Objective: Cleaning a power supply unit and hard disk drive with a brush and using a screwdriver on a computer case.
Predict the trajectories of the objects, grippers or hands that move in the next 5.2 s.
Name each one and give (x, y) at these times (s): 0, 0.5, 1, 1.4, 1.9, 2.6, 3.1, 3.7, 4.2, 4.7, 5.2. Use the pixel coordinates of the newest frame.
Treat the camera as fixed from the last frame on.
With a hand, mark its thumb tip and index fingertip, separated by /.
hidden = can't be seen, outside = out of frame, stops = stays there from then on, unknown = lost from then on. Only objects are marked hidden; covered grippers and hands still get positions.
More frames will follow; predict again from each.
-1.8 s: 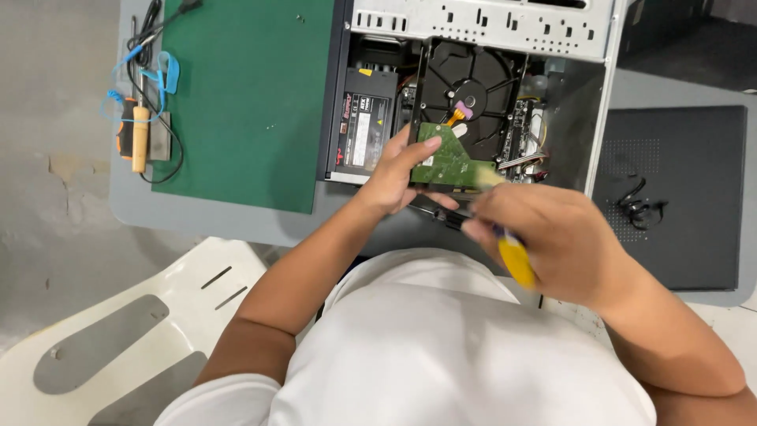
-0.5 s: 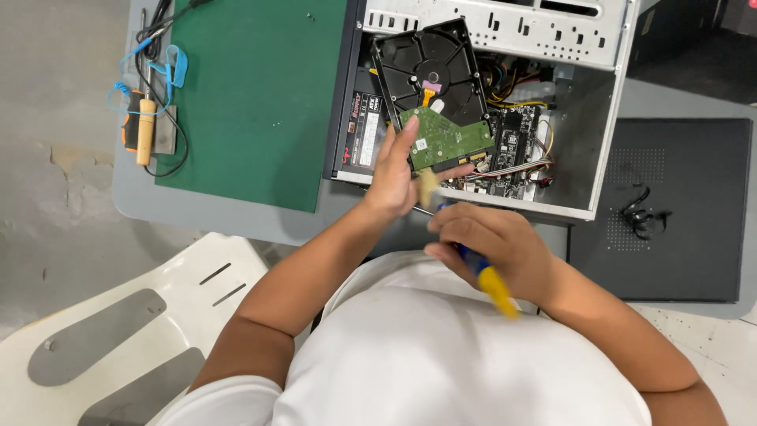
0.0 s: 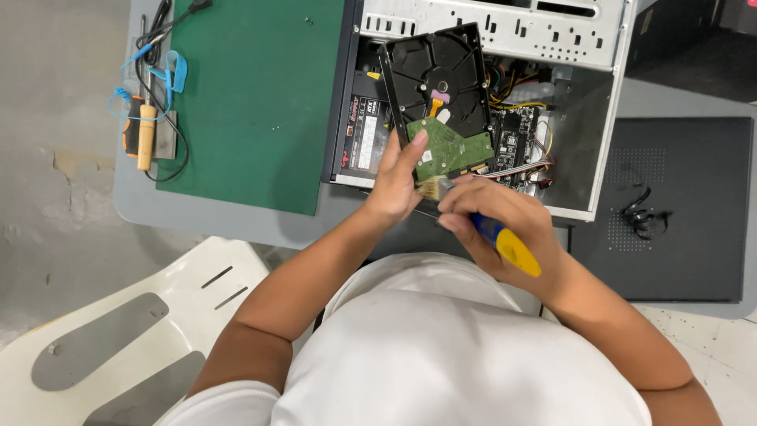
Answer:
hard disk drive: (438, 101) (435, 100) (430, 92) (467, 137) (475, 139) (473, 158) (475, 169) (479, 132) (546, 155) (498, 111) (501, 104)
blue and yellow paintbrush: (483, 225) (499, 240) (541, 218) (614, 193) (601, 193) (608, 184) (567, 182) (660, 160) (681, 199) (601, 282) (609, 277)
left hand: (412, 136)/(413, 119) (406, 121)/(429, 123) (421, 132)/(436, 124) (441, 180)/(445, 153) (445, 183)/(449, 151) (428, 196)/(450, 155) (432, 204)/(460, 169) (455, 193)/(457, 149) (466, 198)/(453, 104) (470, 152)/(467, 114) (482, 146)/(476, 118)
right hand: (439, 224)/(446, 226) (474, 228)/(481, 236) (530, 216)/(523, 229) (624, 182)/(586, 207) (610, 153)/(570, 195) (598, 152)/(564, 189) (525, 156)/(547, 185) (645, 161)/(626, 127) (594, 166)/(612, 182) (595, 265)/(579, 270) (611, 293)/(582, 282)

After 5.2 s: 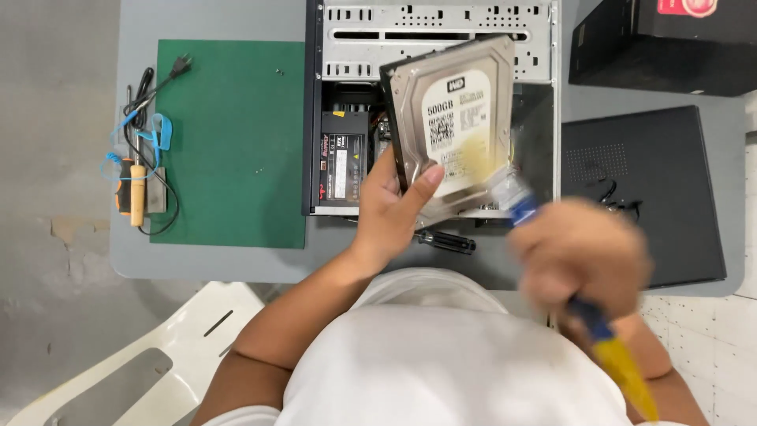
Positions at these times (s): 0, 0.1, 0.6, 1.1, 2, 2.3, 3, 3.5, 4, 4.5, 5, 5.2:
hard disk drive: (452, 128) (463, 144) (463, 142) (459, 175) (448, 191) (445, 190) (440, 186) (436, 150) (433, 130) (433, 118) (427, 121) (436, 134)
blue and yellow paintbrush: (558, 270) (617, 232) (507, 298) (647, 234) (560, 204) (546, 214) (647, 186) (599, 220) (474, 281) (521, 274) (577, 264) (574, 290)
left hand: (441, 167)/(434, 142) (446, 185)/(440, 154) (433, 194)/(438, 150) (443, 206)/(460, 188) (441, 224)/(458, 209) (440, 220)/(455, 206) (407, 213)/(421, 179) (413, 183)/(406, 153) (415, 142)/(404, 121) (404, 136)/(414, 138) (397, 140)/(412, 134) (405, 150)/(423, 144)
right hand: (557, 284)/(541, 278) (616, 247)/(600, 256) (497, 288)/(490, 282) (676, 200)/(661, 208) (517, 168)/(526, 221) (516, 188)/(508, 199) (667, 157)/(621, 200) (617, 200)/(573, 231) (455, 294)/(459, 290) (515, 304)/(497, 288) (579, 307)/(557, 282) (591, 307)/(560, 296)

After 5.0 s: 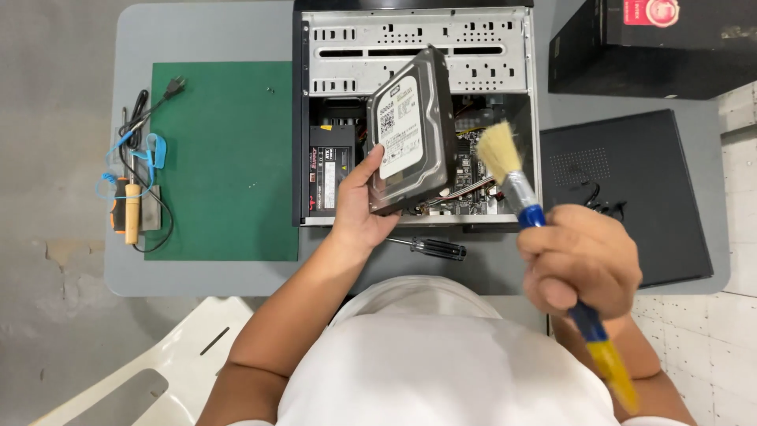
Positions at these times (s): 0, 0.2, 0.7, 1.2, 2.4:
hard disk drive: (412, 133) (421, 144) (416, 166) (544, 186) (484, 147)
blue and yellow paintbrush: (556, 260) (556, 287) (560, 189) hidden (567, 182)
left hand: (384, 152)/(398, 145) (392, 161)/(410, 154) (408, 173)/(398, 159) (477, 145)/(483, 147) (412, 142)/(409, 136)
right hand: (554, 300)/(537, 279) (567, 299)/(542, 293) (575, 198)/(579, 169) (560, 206)/(559, 193) (487, 158)/(510, 149)

